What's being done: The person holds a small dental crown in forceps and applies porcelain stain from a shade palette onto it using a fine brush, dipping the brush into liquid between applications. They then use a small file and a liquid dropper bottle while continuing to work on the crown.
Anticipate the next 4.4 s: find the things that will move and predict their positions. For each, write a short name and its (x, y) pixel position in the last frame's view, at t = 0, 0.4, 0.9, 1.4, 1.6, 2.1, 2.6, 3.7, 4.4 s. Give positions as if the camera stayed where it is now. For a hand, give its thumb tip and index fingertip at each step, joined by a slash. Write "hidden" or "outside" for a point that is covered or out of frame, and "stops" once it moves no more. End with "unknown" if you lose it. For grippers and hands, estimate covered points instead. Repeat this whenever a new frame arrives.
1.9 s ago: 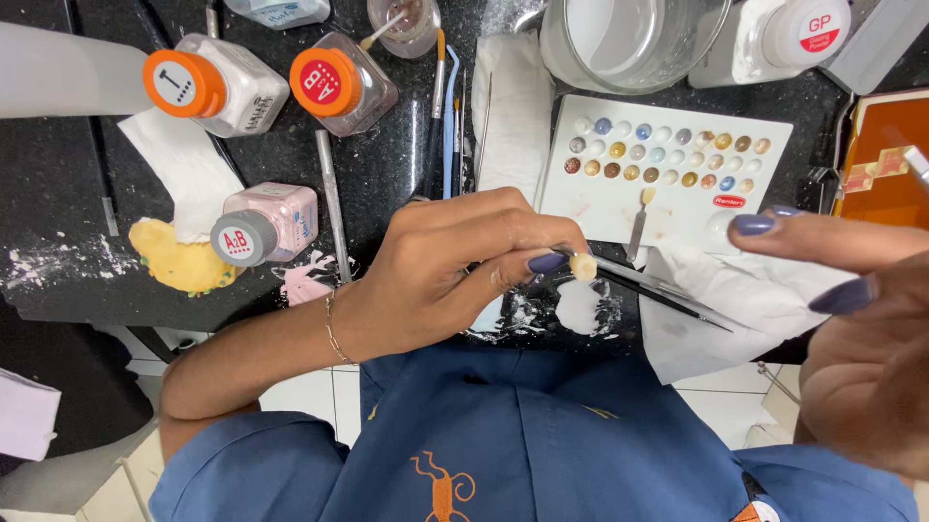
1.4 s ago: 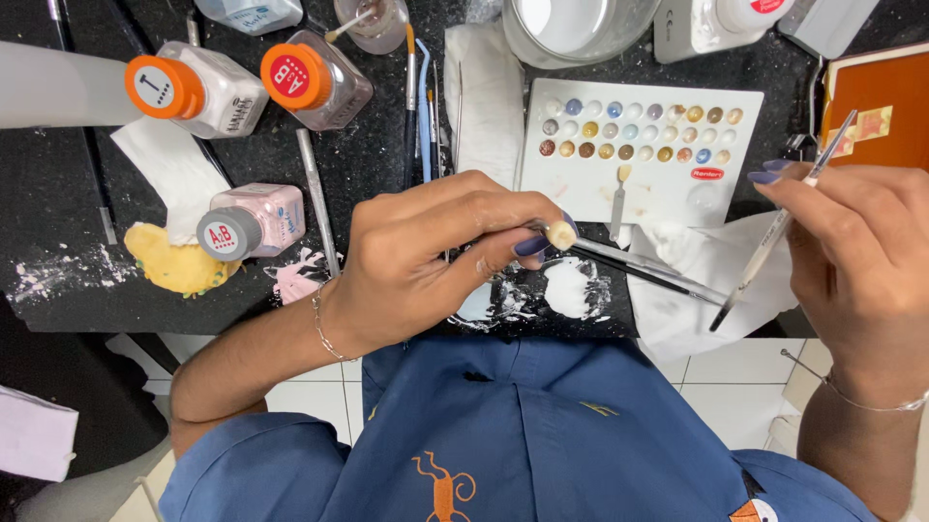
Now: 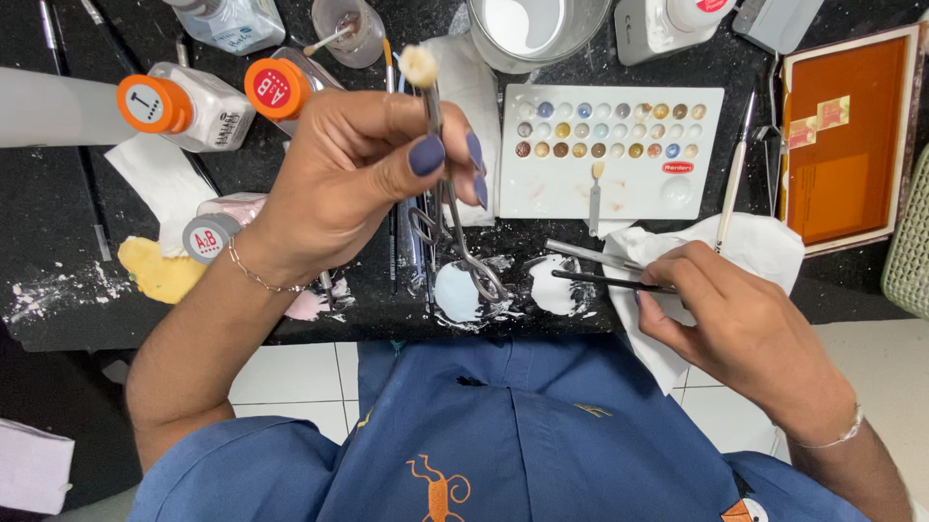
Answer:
small ivory dental crown: (418, 65) (552, 200) (558, 235) (543, 224) (539, 209) (464, 174) (492, 178) (563, 248) (521, 227)
steel locking forceps: (450, 203) (499, 269) (522, 239) (509, 222) (503, 212) (455, 250) (471, 247) (529, 244) (484, 238)
black-handled fine brush: (650, 287) (832, 207) (800, 204) outside outside (695, 224) (614, 275) (702, 191) (684, 176)
left hand: (437, 164)/(470, 166) (508, 255)/(536, 230) (509, 255)/(533, 220) (497, 231)/(522, 203) (489, 224)/(513, 191) (455, 211)/(483, 189) (472, 211)/(499, 187) (494, 263)/(532, 219) (498, 249)/(523, 234)
right hand: (643, 309)/(660, 282) (823, 239)/(788, 244) (741, 210)/(763, 211) outside (627, 19)/(625, 0) (613, 217)/(603, 196) (577, 270)/(547, 236) (725, 228)/(684, 220) (681, 224)/(631, 229)

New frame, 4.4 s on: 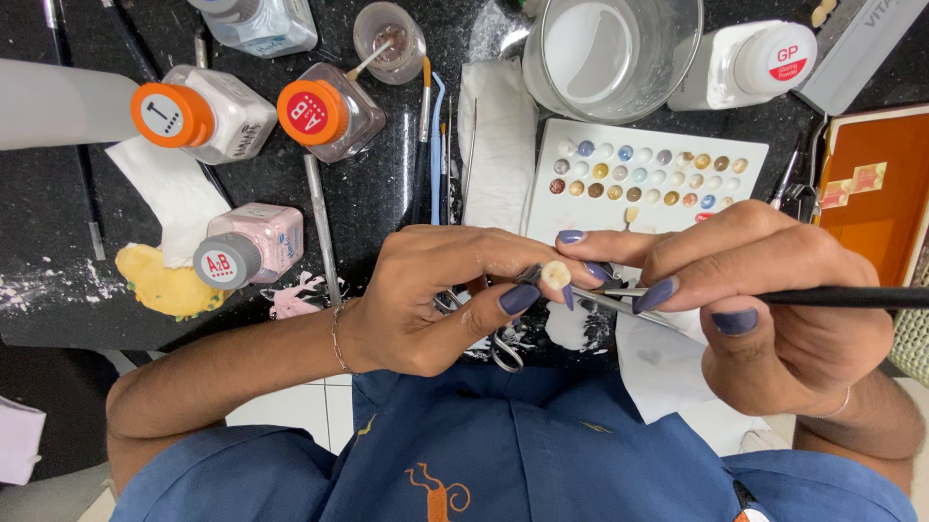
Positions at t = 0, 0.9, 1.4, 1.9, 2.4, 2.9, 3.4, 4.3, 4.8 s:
small ivory dental crown: (556, 276) (596, 307) (595, 305) (596, 308) (596, 308) (597, 311) stops
steel locking forceps: (515, 283) (563, 297) (562, 297) (563, 298) stops
black-handled fine brush: (777, 297) (787, 366) (772, 386) (765, 397) (764, 405) (762, 395) (762, 405) stops
right hand: (733, 304)/(674, 295) (723, 351)/(694, 352) (713, 336)/(700, 335) (698, 372)/(705, 368) (684, 372)/(696, 371) (663, 367)/(702, 377) (685, 371)/(704, 384) (688, 382)/(737, 404) (696, 374)/(715, 385)

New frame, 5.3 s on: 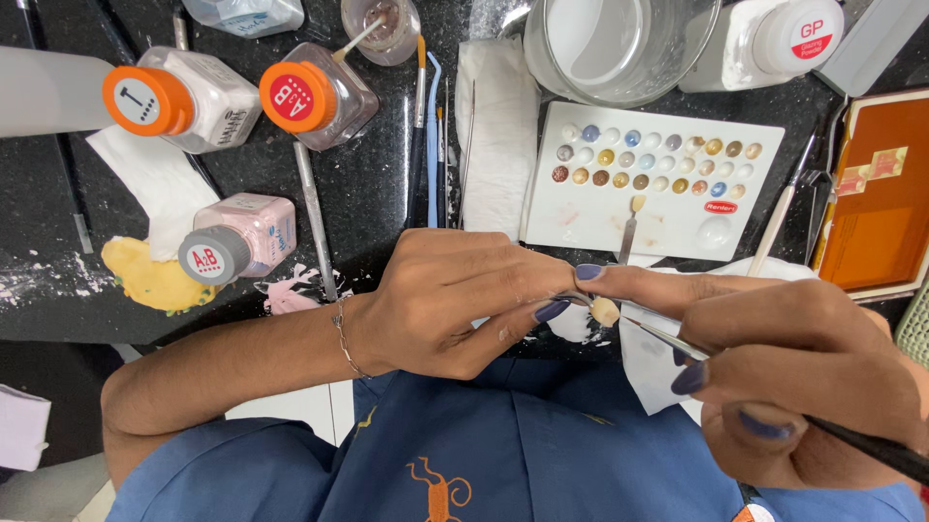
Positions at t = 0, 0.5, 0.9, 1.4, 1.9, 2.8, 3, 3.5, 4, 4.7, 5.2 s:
small ivory dental crown: (604, 312) (604, 311) (604, 310) (604, 309) (605, 311) (603, 308) (601, 311) (581, 297) (562, 248) (573, 213) (588, 219)
steel locking forceps: (569, 297) (569, 297) (569, 296) (569, 294) (569, 295) (568, 295) (567, 298) (550, 287) (529, 268) (539, 214) (551, 214)
black-handled fine brush: (781, 403) (784, 404) (776, 414) (776, 409) (776, 406) (775, 408) (790, 376) (920, 188) (918, 42) (889, 6) (813, 112)
left hand: (533, 305)/(565, 275) (534, 305)/(565, 274) (531, 306)/(562, 273) (532, 304)/(564, 270) (532, 304)/(563, 273) (532, 304)/(564, 270) (528, 306)/(567, 278) (529, 293)/(566, 278) (526, 250)/(559, 231) (535, 228)/(563, 203) (542, 232)/(583, 198)
right hand: (696, 368)/(730, 396) (701, 359)/(724, 397) (663, 403)/(684, 406) (695, 378)/(705, 377) (684, 395)/(697, 383) (690, 400)/(706, 380) (709, 278)/(730, 344) (878, 229)/(879, 198) (807, 54)/(828, 40) (891, 35)/(859, 20) (739, 129)/(778, 78)

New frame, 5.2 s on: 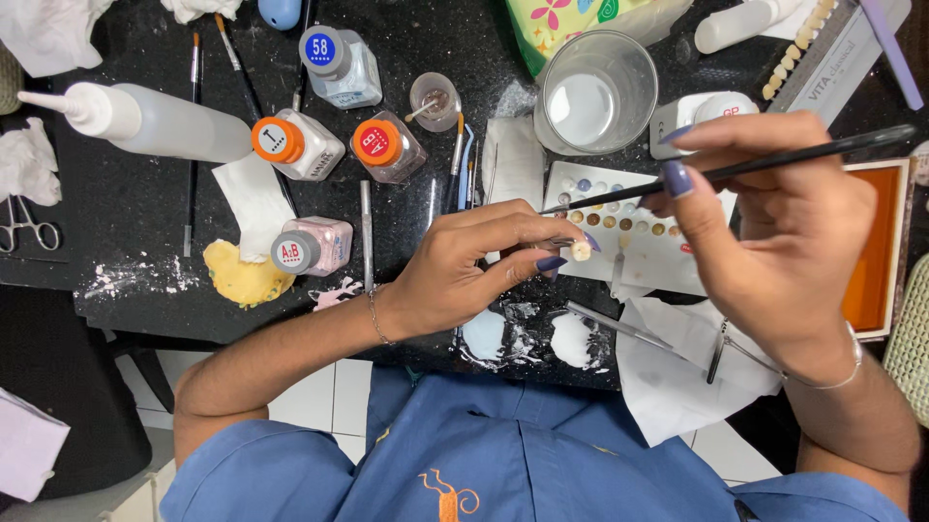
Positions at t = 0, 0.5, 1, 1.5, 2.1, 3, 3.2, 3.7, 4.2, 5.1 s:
small ivory dental crown: (581, 251) (595, 239) (473, 145) (469, 149) (507, 216) (478, 231) (491, 232) (497, 237) (504, 237) (520, 238)
steel locking forceps: (552, 246) (562, 229) (479, 243) (481, 238) (483, 267) (486, 279) (489, 283) (498, 263) hidden hidden
black-handled fine brush: (733, 171) (684, 238) (639, 293) (624, 343) (609, 365) (827, 264) (814, 222) (819, 230) (790, 240) (755, 261)
left hand: (545, 262)/(576, 233) (562, 240)/(589, 203) (490, 184)/(517, 178) (486, 196)/(505, 196) (512, 228)/(521, 210) (498, 238)/(500, 229) (503, 240)/(509, 229) (508, 242)/(512, 222) (515, 244)/(523, 236) (521, 247)/(538, 235)
right hand: (685, 183)/(707, 149) (630, 230)/(620, 206) (626, 309)/(604, 273) (609, 386)/(600, 345) (555, 392)/(564, 354) (805, 250)/(731, 256) (743, 230)/(706, 222) (671, 197)/(676, 200) (649, 203)/(659, 208) (633, 210)/(650, 213)

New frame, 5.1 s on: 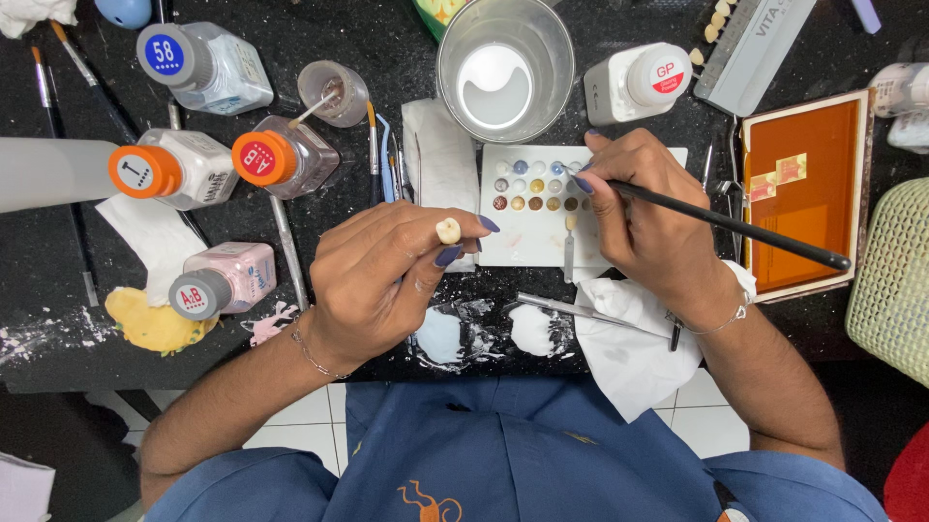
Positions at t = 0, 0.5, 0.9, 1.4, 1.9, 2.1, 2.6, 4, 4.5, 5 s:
small ivory dental crown: (449, 231) (450, 232) (454, 246) (463, 257) (525, 315) (531, 322) (534, 321) (539, 328) (537, 313) (536, 313)
black-handled fine brush: (707, 216) (706, 221) (705, 214) (865, 162) (728, 394) (712, 409) (707, 415) (707, 424) (683, 419) (671, 424)
left hand: (452, 241)/(468, 225) (454, 237)/(468, 219) (446, 239)/(465, 220) (460, 261)/(481, 245) (508, 329)/(531, 308) (510, 333)/(532, 308) (510, 331)/(532, 306) (510, 330)/(528, 305) (508, 320)/(526, 292) (508, 320)/(525, 290)
right hand: (577, 175)/(595, 177) (573, 179)/(592, 179) (577, 175)/(594, 179) (846, 178)/(798, 174) (662, 363)/(663, 326) (616, 380)/(603, 326) (642, 380)/(651, 351) (655, 393)/(666, 354) (630, 394)/(641, 362) (608, 400)/(625, 375)

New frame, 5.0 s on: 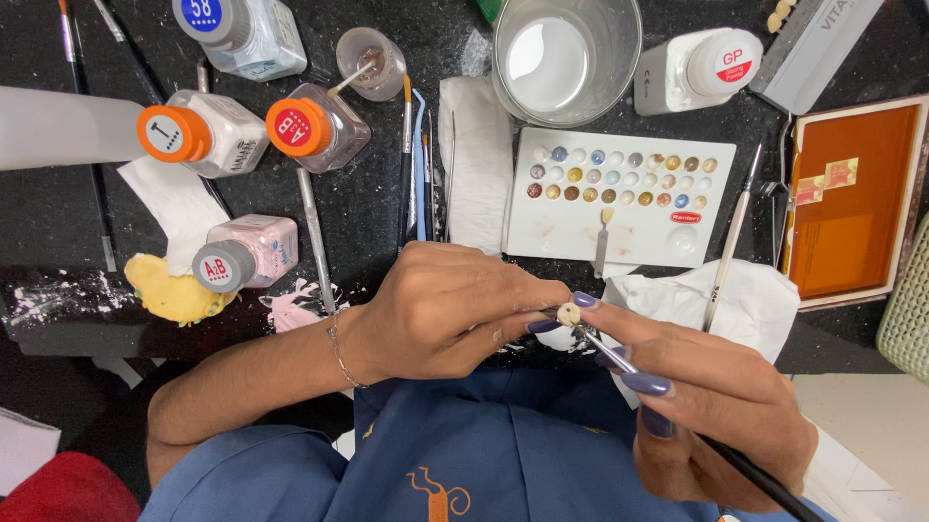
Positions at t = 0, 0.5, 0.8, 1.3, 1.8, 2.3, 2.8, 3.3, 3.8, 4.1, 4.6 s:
small ivory dental crown: (569, 313) (579, 316) (570, 306) (566, 298) (567, 301) (560, 293) (556, 293) (551, 295) (552, 300) stops
black-handled fine brush: (707, 439) (700, 444) (705, 436) (697, 422) (696, 427) (735, 425) (740, 422) (713, 428) (724, 433) (721, 432) (713, 437)
left hand: (538, 319)/(560, 289) (536, 318)/(552, 291) (537, 312)/(556, 281) (539, 317)/(559, 285) (539, 317)/(559, 288) (527, 312)/(564, 283) (529, 319)/(561, 298) (518, 317)/(553, 296) (517, 318)/(556, 299) (521, 324)/(557, 302) (524, 322)/(556, 300)
right hand: (639, 408)/(660, 385) (650, 389)/(676, 367) (631, 389)/(662, 358) (645, 391)/(657, 359) (621, 394)/(648, 373) (671, 393)/(699, 358) (680, 385)/(686, 353) (649, 383)/(661, 352) (665, 400)/(677, 367) stops

